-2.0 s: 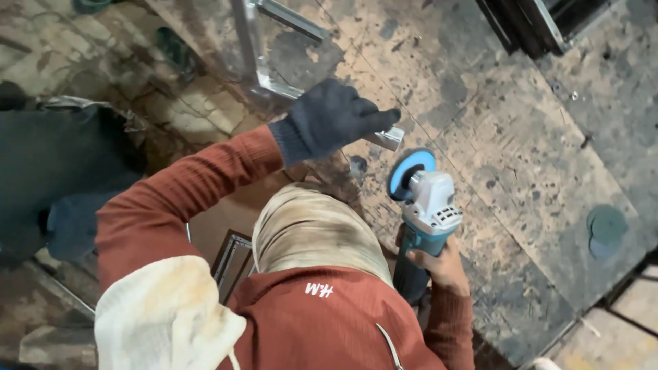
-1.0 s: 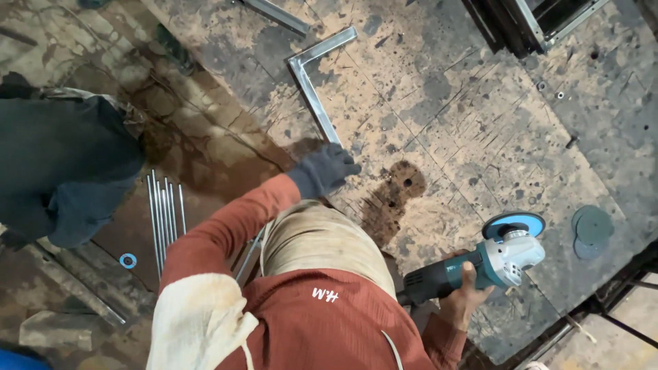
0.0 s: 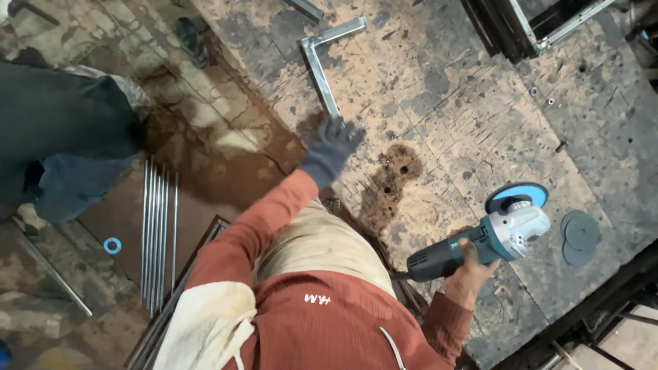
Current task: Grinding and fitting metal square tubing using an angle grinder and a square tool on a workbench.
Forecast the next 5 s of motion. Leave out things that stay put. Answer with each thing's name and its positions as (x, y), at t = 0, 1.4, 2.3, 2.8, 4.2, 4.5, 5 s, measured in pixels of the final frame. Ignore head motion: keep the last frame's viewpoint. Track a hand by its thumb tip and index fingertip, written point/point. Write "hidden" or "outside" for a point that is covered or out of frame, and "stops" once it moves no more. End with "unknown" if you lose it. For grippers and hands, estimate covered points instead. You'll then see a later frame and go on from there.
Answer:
teal angle grinder with blue disc: (488, 238) (465, 251) (446, 213) (412, 205) (425, 201) (431, 201) (432, 204)
L-shaped square steel tube: (313, 60) (271, 35) outside outside outside outside outside
left hand: (327, 149)/(363, 130) outside outside outside outside outside outside
right hand: (460, 240)/(485, 226) (442, 246)/(473, 242) (425, 219)/(447, 219) (394, 213)/(409, 209) (402, 204)/(419, 203) (408, 205)/(430, 209) (409, 207)/(426, 206)

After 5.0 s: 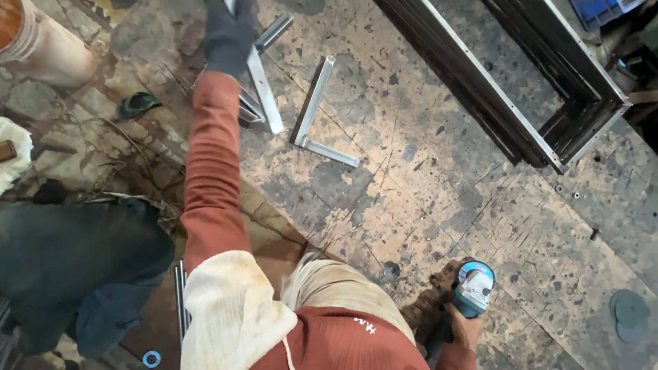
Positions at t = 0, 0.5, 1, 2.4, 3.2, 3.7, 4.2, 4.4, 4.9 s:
teal angle grinder with blue disc: (471, 298) (467, 295) (472, 300) (501, 333) stops
L-shaped square steel tube: (255, 70) (240, 76) outside (291, 158) (291, 158) (291, 158) (210, 117) (215, 102) (206, 104)
left hand: outside outside outside (340, 215)/(336, 195) (338, 232)/(330, 209) (280, 172)/(265, 169) (237, 117)/(210, 120) (231, 124)/(209, 115) (212, 126)/(210, 129)
right hand: (449, 303)/(465, 300) (446, 302)/(464, 297) (449, 308)/(468, 306) outside outside outside outside outside outside

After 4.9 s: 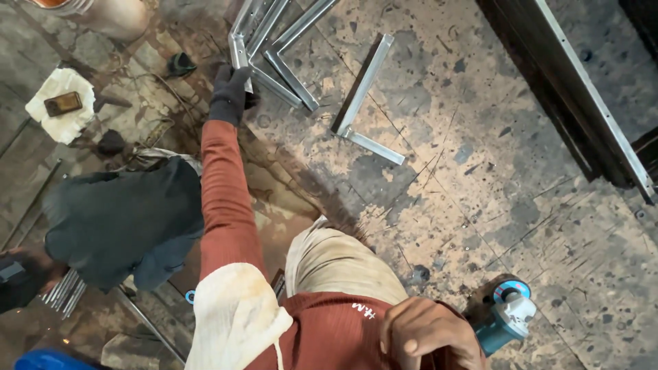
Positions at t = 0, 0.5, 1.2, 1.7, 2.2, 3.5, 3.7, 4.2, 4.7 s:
teal angle grinder with blue disc: (504, 322) (504, 322) (504, 322) (504, 322) (504, 322) (482, 290) (480, 277) (489, 289) (484, 302)
L-shaped square steel tube: (237, 39) (216, 19) stops
L-shaped square steel tube: (283, 43) (283, 43) (299, 29) (303, 29) (378, 45) (423, 167) (422, 177) stops
L-shaped square steel tube: (258, 41) (258, 41) (258, 41) (258, 41) (258, 41) (258, 41) (258, 41) (258, 41) (222, 17)
left hand: (247, 67)/(245, 70) (273, 51)/(244, 55) (291, 53)/(281, 56) (330, 50)/(289, 51) (358, 88)/(364, 87) (448, 187)/(450, 199) (442, 196)/(445, 206) (291, 86)/(268, 90) (262, 68)/(239, 58)
right hand: outside/(415, 349) (444, 369)/(407, 317) outside/(390, 311) outside/(374, 308) outside/(399, 304) (457, 287)/(487, 283) (453, 274)/(488, 275) (460, 285)/(493, 288) (454, 297)/(474, 301)

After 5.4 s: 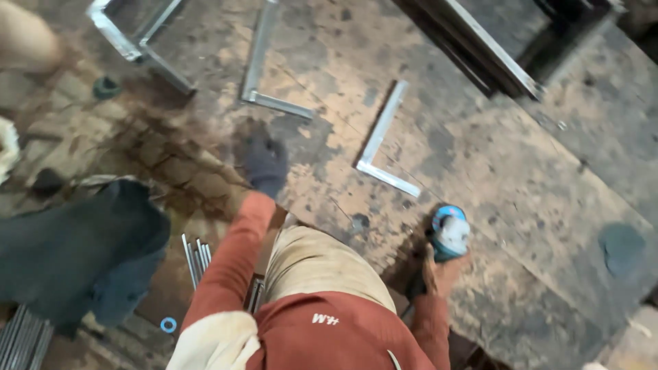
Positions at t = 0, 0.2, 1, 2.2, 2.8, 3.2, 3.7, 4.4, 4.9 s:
teal angle grinder with blue disc: (447, 242) (448, 258) (491, 285) (475, 353) (418, 325) (392, 290) (378, 280) (376, 277) (376, 275)
L-shaped square steel tube: (371, 150) (371, 150) (371, 150) (371, 150) (387, 204) (369, 254) (362, 269) stops
left hand: (280, 140)/(264, 124) (379, 224)/(379, 207) (460, 332)/(449, 298) (403, 184)/(389, 157) (392, 209)/(400, 176) (359, 270)/(367, 249) (358, 282)/(366, 259) (349, 283)/(358, 263) (354, 285)/(360, 263)
right hand: (428, 246)/(469, 246) (442, 255)/(469, 254) (505, 281)/(504, 264) (441, 344)/(468, 339) (387, 328)/(408, 323) (368, 302)/(385, 282) (358, 295)/(374, 276) (353, 296)/(373, 279) (353, 291)/(375, 279)

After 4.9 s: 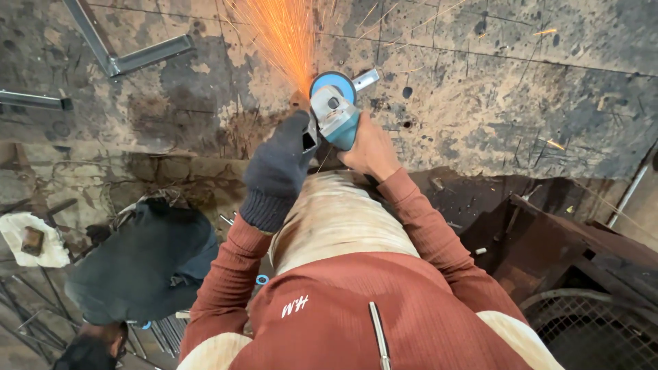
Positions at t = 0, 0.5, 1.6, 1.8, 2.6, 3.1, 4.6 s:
teal angle grinder with blue disc: (337, 118) (345, 113) (336, 114) (335, 112) (351, 113) (334, 108) (336, 105)
L-shaped square steel tube: (311, 125) (313, 130) (314, 133) (316, 135) (303, 107) (299, 110) (290, 97)
left hand: (317, 145)/(306, 118) (317, 157)/(311, 129) (318, 154)/(310, 124) (317, 154)/(312, 125) (304, 134)/(297, 109) (306, 124)/(291, 99) (298, 105)/(281, 84)
right hand: (343, 150)/(360, 122) (348, 147)/(363, 114) (343, 148)/(360, 115) (338, 145)/(362, 111) (352, 147)/(361, 102) (340, 146)/(354, 107) (343, 136)/(356, 103)

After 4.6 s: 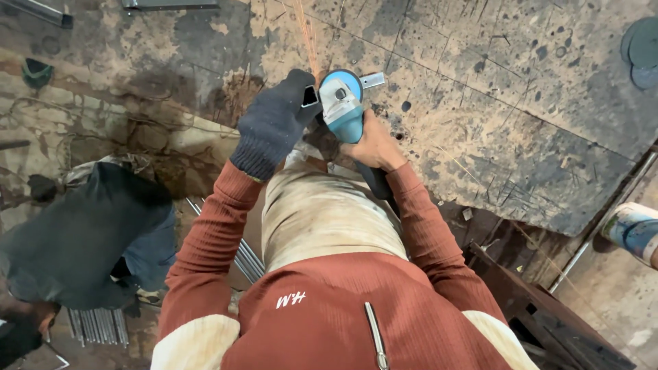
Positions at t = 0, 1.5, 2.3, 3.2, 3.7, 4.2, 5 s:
teal angle grinder with blue disc: (345, 116) (352, 104) (352, 100) (356, 93) (351, 92) (359, 100) (347, 103)
L-shaped square steel tube: (313, 97) (322, 115) (311, 123) (313, 121) (306, 118) (311, 116) (312, 118)
left hand: (319, 106)/(308, 83) (310, 132)/(318, 112) (329, 169)/(331, 156) (336, 177)/(336, 173) (328, 172)/(332, 161) (324, 163)/(332, 140) (321, 148)/(325, 125)
right hand: (345, 147)/(363, 119) (351, 132)/(360, 98) (356, 129)/(360, 96) (357, 117)/(360, 92) (353, 117)/(354, 91) (355, 127)/(360, 93) (347, 135)/(357, 97)

